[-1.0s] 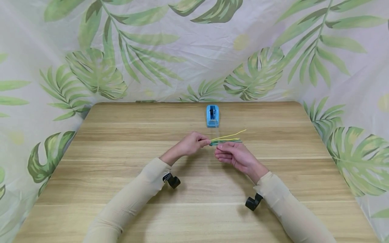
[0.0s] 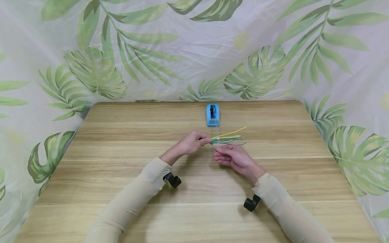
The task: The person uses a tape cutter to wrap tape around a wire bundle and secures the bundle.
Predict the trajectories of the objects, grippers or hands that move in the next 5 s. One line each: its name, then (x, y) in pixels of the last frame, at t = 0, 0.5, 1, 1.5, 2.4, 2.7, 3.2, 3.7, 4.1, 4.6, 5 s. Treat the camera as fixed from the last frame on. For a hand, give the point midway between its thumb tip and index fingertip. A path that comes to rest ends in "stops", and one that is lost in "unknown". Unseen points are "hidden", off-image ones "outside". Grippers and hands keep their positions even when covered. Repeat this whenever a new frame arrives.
right hand: (209, 149) (208, 147) (208, 146) (208, 145) (207, 143) (208, 145) (209, 144) (210, 144) (210, 141) (212, 134) (213, 133)

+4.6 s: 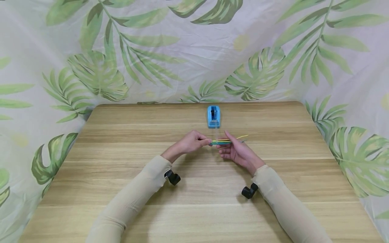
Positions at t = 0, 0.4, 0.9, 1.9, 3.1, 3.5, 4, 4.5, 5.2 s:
left hand: (204, 143) (203, 143) (203, 143) (203, 143) (200, 137) (200, 139) (200, 139) (200, 139) (199, 134)

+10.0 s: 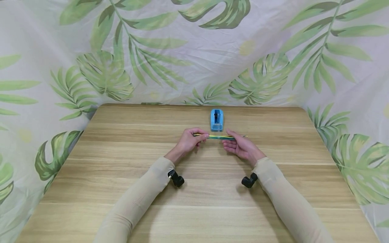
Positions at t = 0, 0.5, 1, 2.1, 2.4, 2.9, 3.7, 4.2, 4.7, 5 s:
left hand: (202, 135) (202, 134) (200, 130) (202, 134) (202, 134) (202, 133) (201, 134) (199, 128) stops

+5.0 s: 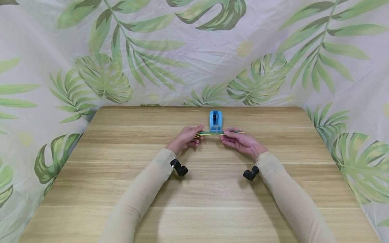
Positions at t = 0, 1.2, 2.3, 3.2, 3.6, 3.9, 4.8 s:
right hand: (217, 132) (216, 128) (216, 128) (217, 128) (216, 128) (215, 127) (208, 129)

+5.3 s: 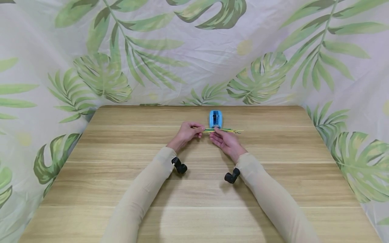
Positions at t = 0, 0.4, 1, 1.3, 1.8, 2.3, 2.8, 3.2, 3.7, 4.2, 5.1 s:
left hand: (198, 128) (197, 123) (206, 122) (206, 122) (206, 122) (206, 122) (197, 121) (195, 127) (196, 132) stops
right hand: (207, 129) (207, 129) (208, 128) (207, 129) (207, 129) (206, 130) (206, 131) (204, 131) (219, 128) (213, 133) (208, 135)

